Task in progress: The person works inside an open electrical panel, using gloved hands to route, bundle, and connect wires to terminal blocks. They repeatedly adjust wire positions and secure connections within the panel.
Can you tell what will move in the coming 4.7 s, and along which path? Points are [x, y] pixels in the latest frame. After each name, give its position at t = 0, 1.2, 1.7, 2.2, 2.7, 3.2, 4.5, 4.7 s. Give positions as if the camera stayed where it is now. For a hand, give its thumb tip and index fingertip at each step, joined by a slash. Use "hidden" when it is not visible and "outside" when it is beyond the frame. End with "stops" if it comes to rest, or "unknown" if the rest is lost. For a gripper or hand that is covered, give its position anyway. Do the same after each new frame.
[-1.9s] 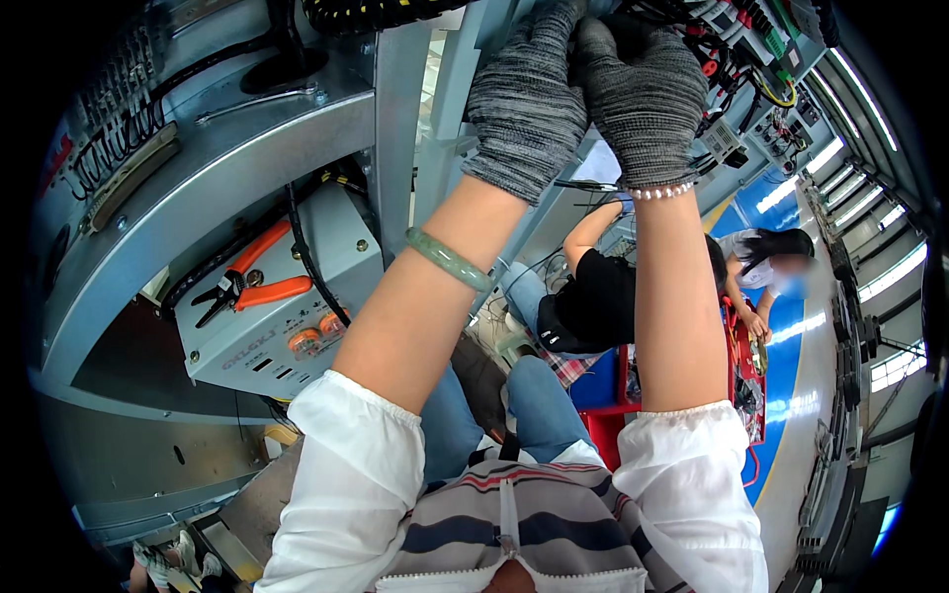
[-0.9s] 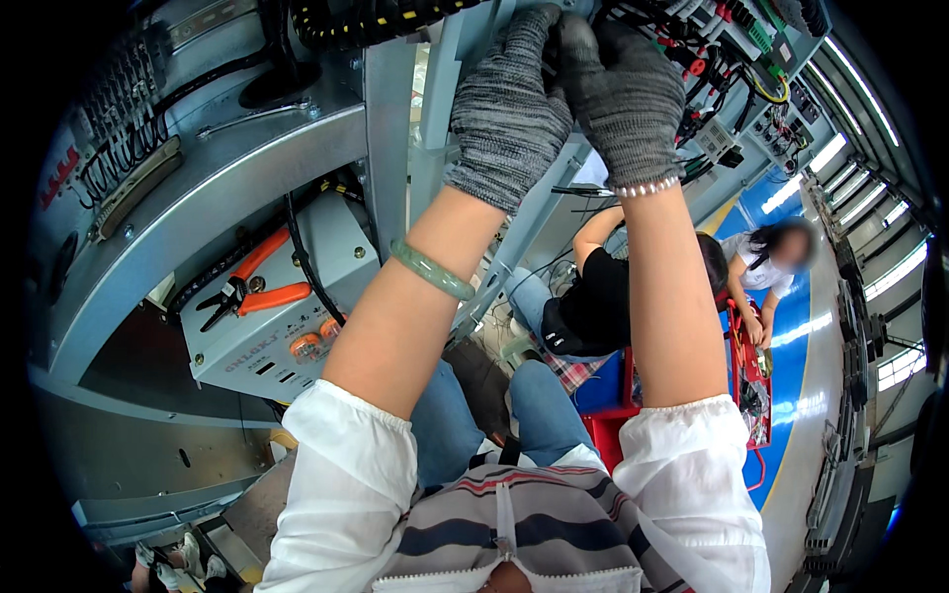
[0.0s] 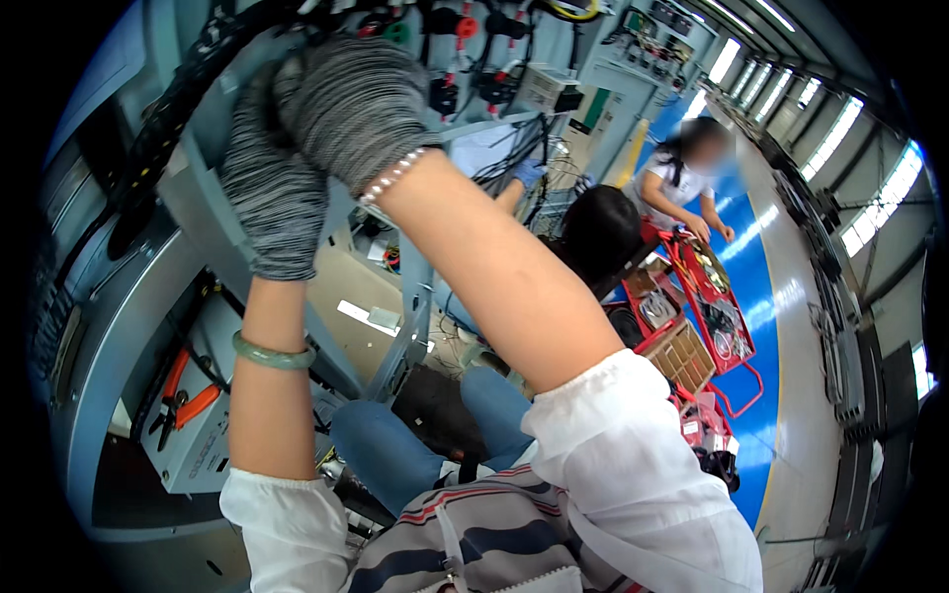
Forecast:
silver open-ended wrench: [119, 267] [119, 267] [119, 267] [119, 267] [119, 267] [119, 267] [140, 297] [154, 305]
left hand: [328, 117]/[278, 70] [334, 117]/[298, 77] [323, 108]/[299, 79] [325, 105]/[303, 82] [335, 104]/[298, 73] [352, 101]/[306, 68] [353, 108]/[318, 73] [357, 110]/[323, 71]
right hand: [292, 75]/[319, 78] [357, 105]/[373, 95] [350, 83]/[357, 80] [343, 87]/[353, 83] [304, 81]/[333, 65] [313, 72]/[338, 57] [147, 296]/[138, 270] [139, 309]/[130, 288]

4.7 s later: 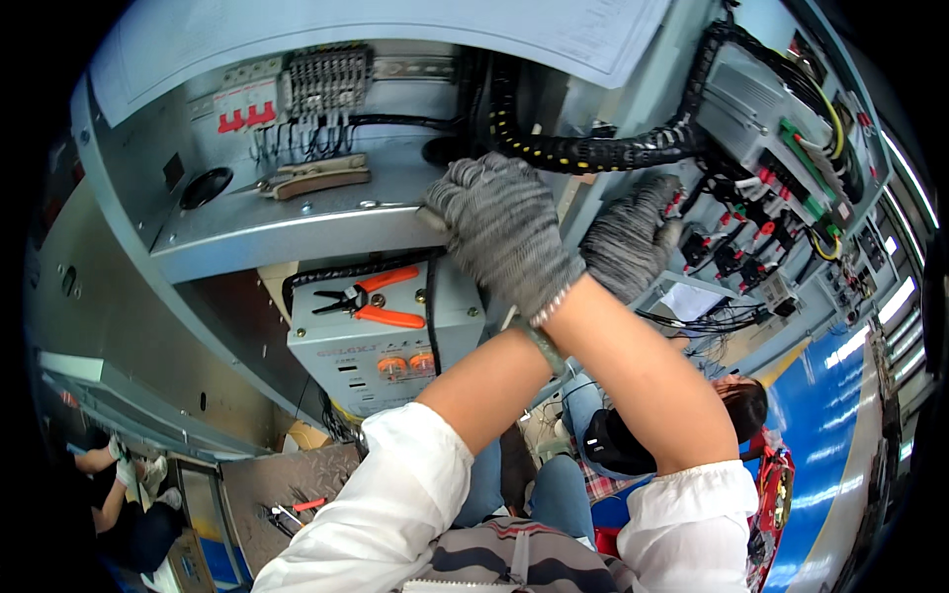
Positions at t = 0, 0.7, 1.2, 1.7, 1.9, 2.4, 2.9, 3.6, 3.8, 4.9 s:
silver open-ended wrench: [463, 234] [709, 217] [707, 211] [673, 240] [702, 240] [709, 203] [709, 192] [671, 243] [679, 237] [704, 191]
left hand: [672, 230]/[668, 186] [668, 214]/[660, 182] stops
right hand: [440, 223]/[441, 201] [721, 231]/[722, 220] [716, 215]/[725, 211] [676, 245]/[655, 261] [702, 249]/[697, 248] [717, 215]/[730, 204] [726, 200]/[745, 197] [674, 228]/[650, 259] [686, 243]/[667, 258] [723, 199]/[739, 205]

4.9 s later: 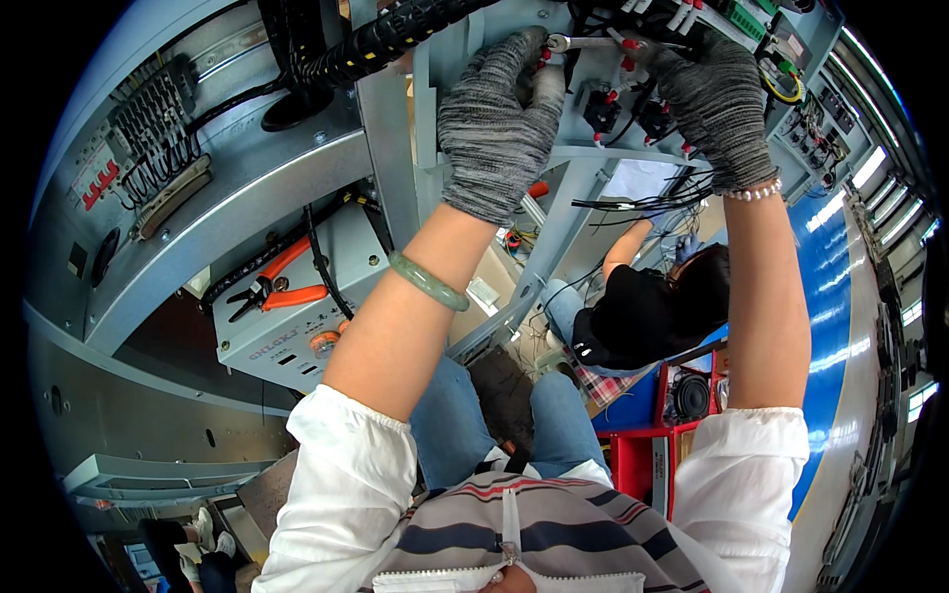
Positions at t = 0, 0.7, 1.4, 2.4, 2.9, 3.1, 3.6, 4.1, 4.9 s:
silver open-ended wrench: [608, 43] [560, 103] [610, 48] [574, 93] [603, 98] [626, 71] [608, 45] [603, 77] [626, 68]
right hand: [634, 45]/[664, 54] [570, 104]/[551, 148] [626, 55]/[652, 57] [572, 96]/[565, 135] [609, 107]/[597, 130] [637, 79]/[630, 81] [635, 48]/[667, 51] [609, 79]/[609, 113] [634, 80]/[635, 83]

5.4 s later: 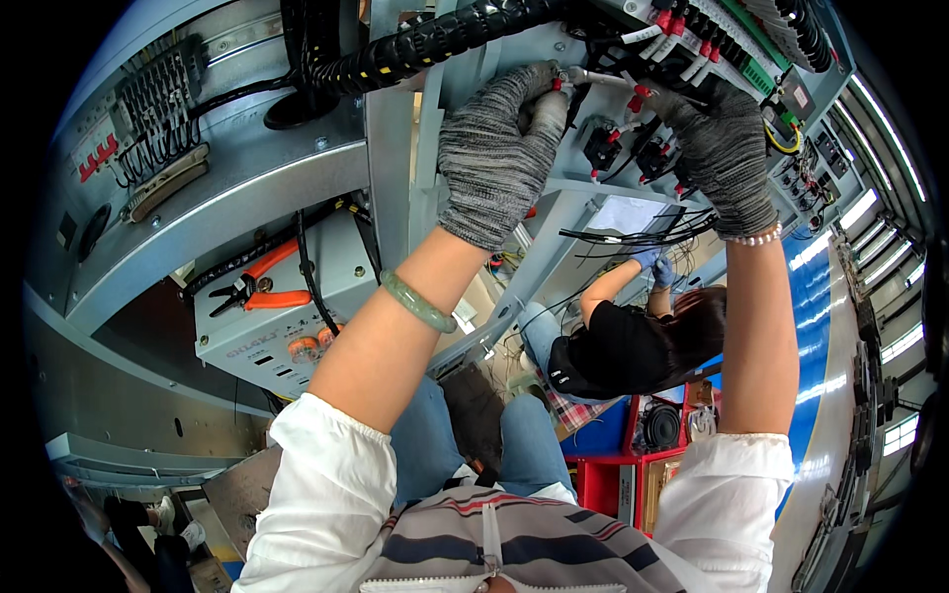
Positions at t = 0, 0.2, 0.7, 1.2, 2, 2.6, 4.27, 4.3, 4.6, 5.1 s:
silver open-ended wrench: [626, 83] [621, 84] [618, 85] [631, 97] [578, 128] [625, 121] [638, 102] [637, 100] [627, 89] [621, 89]
right hand: [647, 106]/[661, 95] [651, 102]/[662, 91] [647, 99]/[654, 95] [647, 96]/[649, 115] [586, 129]/[567, 173] [633, 128]/[632, 136] [686, 109]/[661, 104] [685, 106]/[659, 104] [672, 95]/[651, 96] [650, 98]/[652, 105]

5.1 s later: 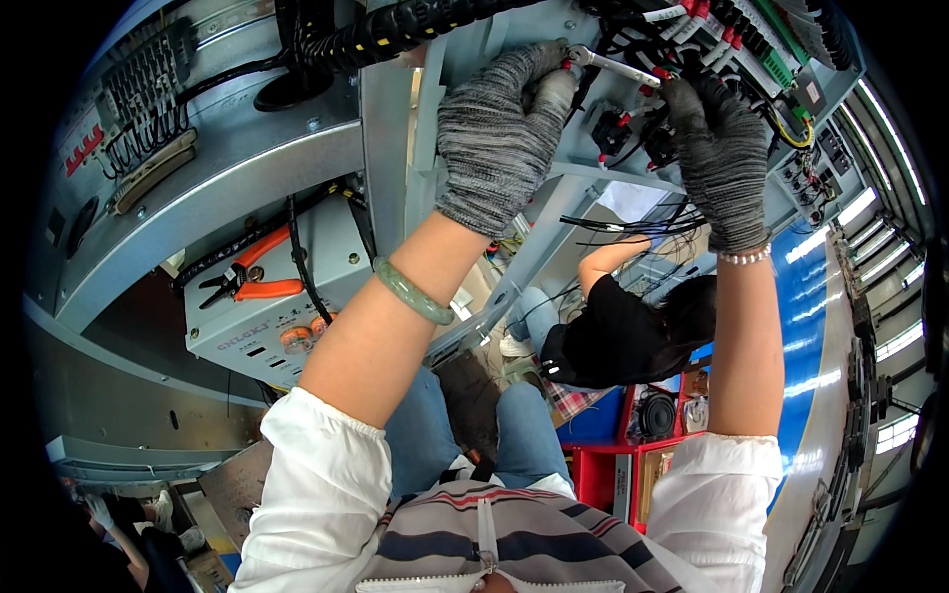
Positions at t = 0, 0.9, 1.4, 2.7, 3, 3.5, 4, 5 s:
silver open-ended wrench: [635, 74] [571, 120] [636, 89] [584, 115] [610, 124] [594, 123] [545, 82] [553, 68]
left hand: [570, 79]/[556, 58] [567, 76]/[552, 58] [572, 83]/[551, 60] [568, 77]/[553, 59] [565, 81]/[544, 61] [543, 100]/[532, 46] [534, 88]/[537, 22] [530, 98]/[516, 42]
right hand: [665, 85]/[665, 93] [568, 143]/[541, 182] [665, 112]/[648, 119] [596, 131]/[573, 163] [624, 142]/[602, 176] [599, 139]/[562, 146] [545, 95]/[510, 90] [540, 75]/[512, 75]

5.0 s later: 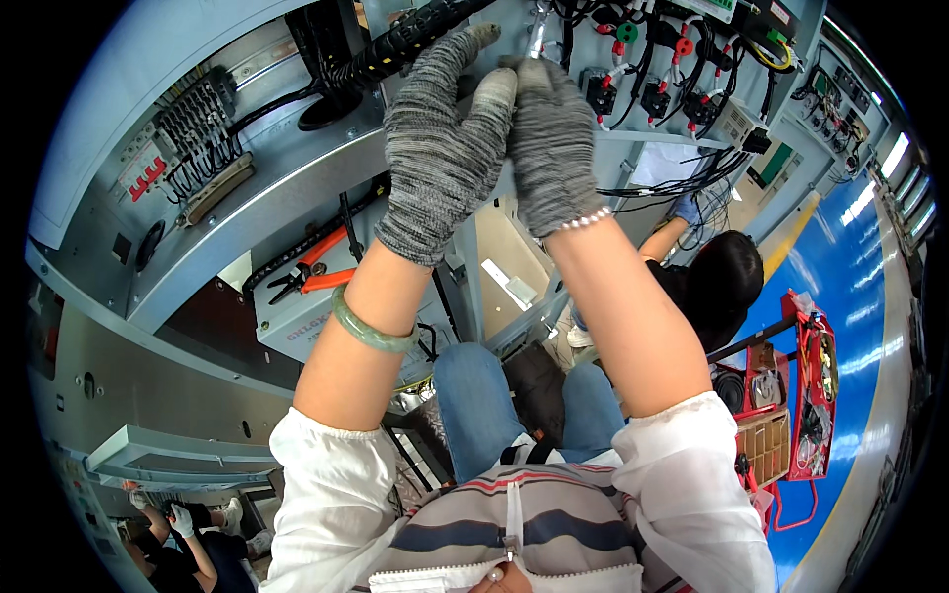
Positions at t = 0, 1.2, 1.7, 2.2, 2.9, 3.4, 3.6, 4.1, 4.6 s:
silver open-ended wrench: [534, 52] [528, 52] [509, 41] [540, 42] [473, 150] [379, 141] [347, 140] [285, 142] [285, 142]
left hand: [509, 79]/[489, 38] [528, 75]/[507, 34] [508, 64]/[494, 30] [470, 81]/[477, 54] [489, 279]/[511, 246] [366, 432]/[369, 421] [373, 405]/[377, 390] [516, 62]/[513, 37] [527, 25]/[524, 32]
right hand: [522, 60]/[504, 66] [518, 60]/[497, 68] [486, 44]/[466, 56] [529, 48]/[509, 67] [508, 172]/[504, 156] [297, 152]/[301, 142] [303, 173]/[302, 152] [556, 35]/[544, 45] [565, 20]/[548, 31]

